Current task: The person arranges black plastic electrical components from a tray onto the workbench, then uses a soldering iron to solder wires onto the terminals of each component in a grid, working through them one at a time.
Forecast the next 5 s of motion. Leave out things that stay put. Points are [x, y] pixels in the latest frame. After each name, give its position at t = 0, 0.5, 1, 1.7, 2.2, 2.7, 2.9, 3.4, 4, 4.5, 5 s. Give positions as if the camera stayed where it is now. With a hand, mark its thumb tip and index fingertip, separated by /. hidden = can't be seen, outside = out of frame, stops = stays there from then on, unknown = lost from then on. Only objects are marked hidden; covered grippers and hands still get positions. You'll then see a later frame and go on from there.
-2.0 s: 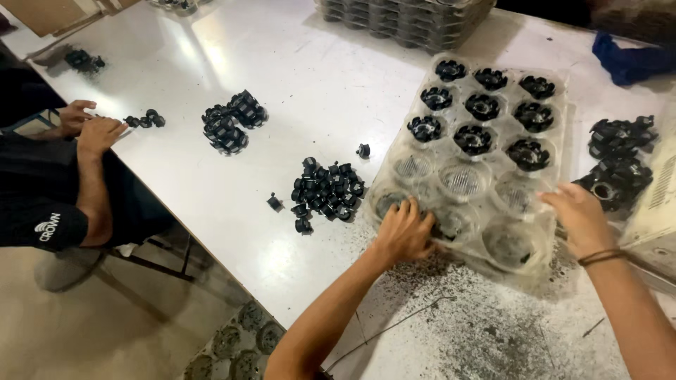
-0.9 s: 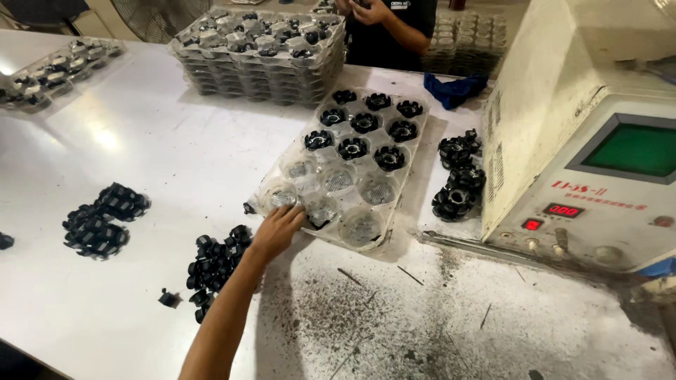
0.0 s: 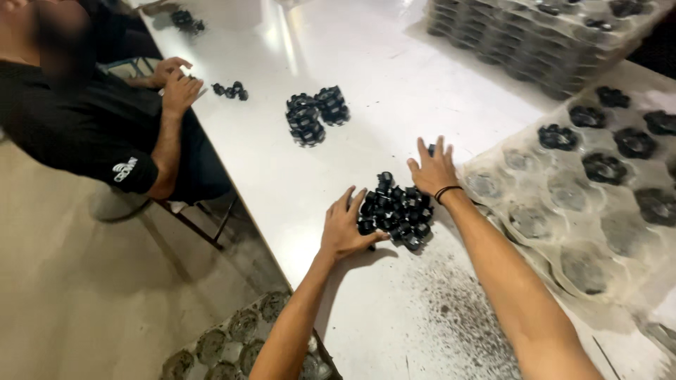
pile of black plastic bobbins: [396, 211] [383, 215] [384, 214] [495, 331] outside outside outside outside stops
black plastic bobbin: hidden hidden [331, 171] [463, 273] hidden hidden hidden hidden hidden hidden hidden
left hand: [395, 234]/[368, 180] [378, 221]/[343, 175] [352, 158]/[343, 147] [490, 270]/[480, 258] outside outside outside outside outside outside outside
right hand: [397, 153]/[411, 126] [350, 173]/[347, 160] [370, 196]/[365, 170] [477, 295]/[473, 260] outside outside outside outside outside outside outside

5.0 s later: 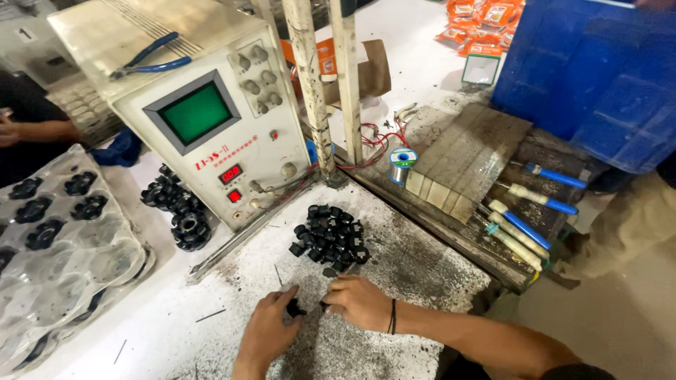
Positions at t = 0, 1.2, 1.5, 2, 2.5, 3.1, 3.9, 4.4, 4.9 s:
black plastic bobbin: [293, 306] [281, 301] [269, 300] [267, 297] [267, 300] [271, 299] [262, 298] stops
left hand: [299, 317]/[295, 288] [308, 334]/[293, 297] [299, 332]/[283, 295] [300, 328]/[283, 292] [292, 326]/[285, 295] [306, 339]/[284, 287] [295, 337]/[277, 286] [298, 334]/[277, 285] [309, 349]/[280, 285]
right hand: [330, 314]/[328, 306] [332, 280]/[317, 268] [318, 300]/[315, 291] [337, 320]/[323, 309] [309, 339]/[315, 331] [338, 303]/[321, 288] [358, 332]/[331, 333] [312, 315]/[316, 312] [326, 272]/[309, 263]

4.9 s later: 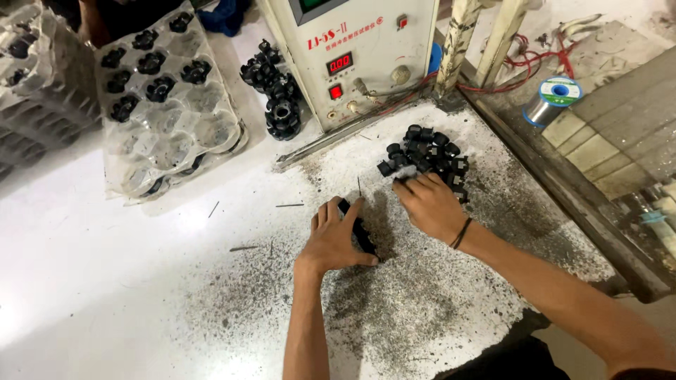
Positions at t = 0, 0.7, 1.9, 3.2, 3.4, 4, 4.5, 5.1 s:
black plastic bobbin: hidden hidden hidden [438, 230] [435, 259] [392, 304] stops
left hand: [374, 265]/[359, 198] [377, 267]/[362, 203] [375, 283]/[355, 208] [398, 309]/[395, 296] [395, 310]/[395, 299] [352, 221]/[350, 212] [345, 191]/[343, 179] [367, 192]/[372, 180]
right hand: [409, 200]/[394, 185] [390, 282]/[397, 281] [433, 207]/[432, 198] [451, 238]/[437, 222] [451, 265]/[438, 244] [402, 221]/[398, 214] [395, 179]/[374, 170] [386, 204]/[376, 196]

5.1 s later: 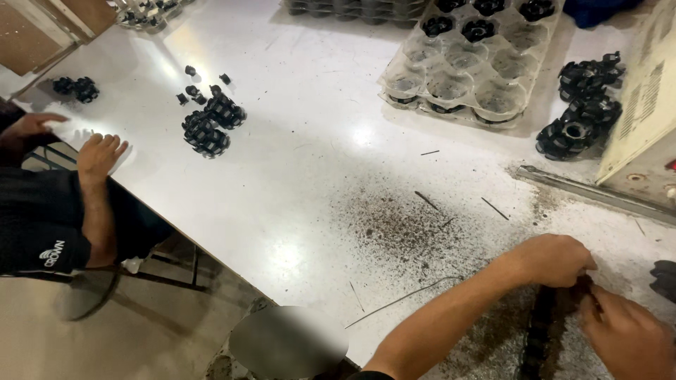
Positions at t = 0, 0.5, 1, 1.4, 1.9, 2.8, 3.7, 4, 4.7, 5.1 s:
left hand: [581, 277]/[598, 273] [584, 292]/[617, 272] [569, 286]/[596, 269] [560, 299]/[580, 290] [557, 322]/[584, 295] [549, 342]/[593, 289] [555, 319]/[586, 250] [548, 334]/[586, 274] [538, 360]/[607, 293] [541, 360]/[600, 297]
right hand: [581, 303]/[581, 287] [627, 337]/[636, 318] [583, 343]/[581, 327] [563, 317]/[572, 317] [562, 360]/[572, 349] [629, 331]/[625, 297] outside/[566, 378] [552, 355]/[556, 358] outside/[604, 373] [571, 366]/[579, 375]

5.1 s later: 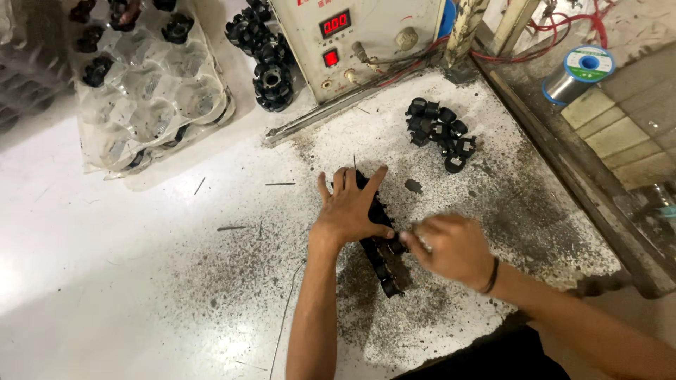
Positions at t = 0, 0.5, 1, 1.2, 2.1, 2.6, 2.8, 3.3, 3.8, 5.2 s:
left hand: [392, 243]/[382, 168] [394, 250]/[390, 246] [393, 254]/[393, 251] [402, 278]/[406, 262] [363, 192]/[360, 172] [359, 173]/[362, 157] [359, 171]/[362, 155] [360, 170]/[363, 156] [380, 161]/[384, 142] [393, 201]/[396, 166]
right hand: [405, 229]/[416, 226] [432, 264]/[430, 254] [451, 163]/[442, 153] [449, 234]/[448, 232] [420, 288]/[414, 268] [417, 283]/[411, 267] [415, 273]/[408, 260] [402, 177]/[400, 174] [420, 151]/[411, 142] [432, 181]/[430, 176]

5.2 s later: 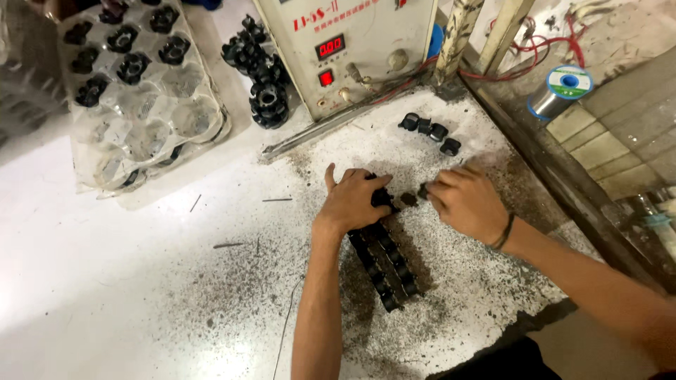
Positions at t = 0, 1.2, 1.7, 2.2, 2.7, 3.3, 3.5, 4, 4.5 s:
black plastic bobbin: [437, 132] [437, 132] [442, 201] [413, 242] hidden hidden hidden hidden hidden
black plastic bobbin: [424, 126] [424, 126] [424, 126] [424, 126] [440, 171] [437, 165] [437, 169] [426, 263] hidden
left hand: [389, 215]/[390, 181] [399, 231]/[389, 178] [407, 247]/[394, 169] [410, 244]/[390, 173] [404, 232]/[390, 174] [398, 239]/[405, 231] [402, 243]/[408, 237] [410, 248]/[411, 244] [407, 253]/[409, 252]
right hand: [427, 195]/[424, 190] [408, 233]/[413, 230] [441, 215]/[438, 188] [409, 252]/[427, 249] [452, 183]/[448, 171] [419, 240]/[424, 232] [434, 173]/[438, 155] [432, 272]/[430, 259] [403, 136]/[410, 113]

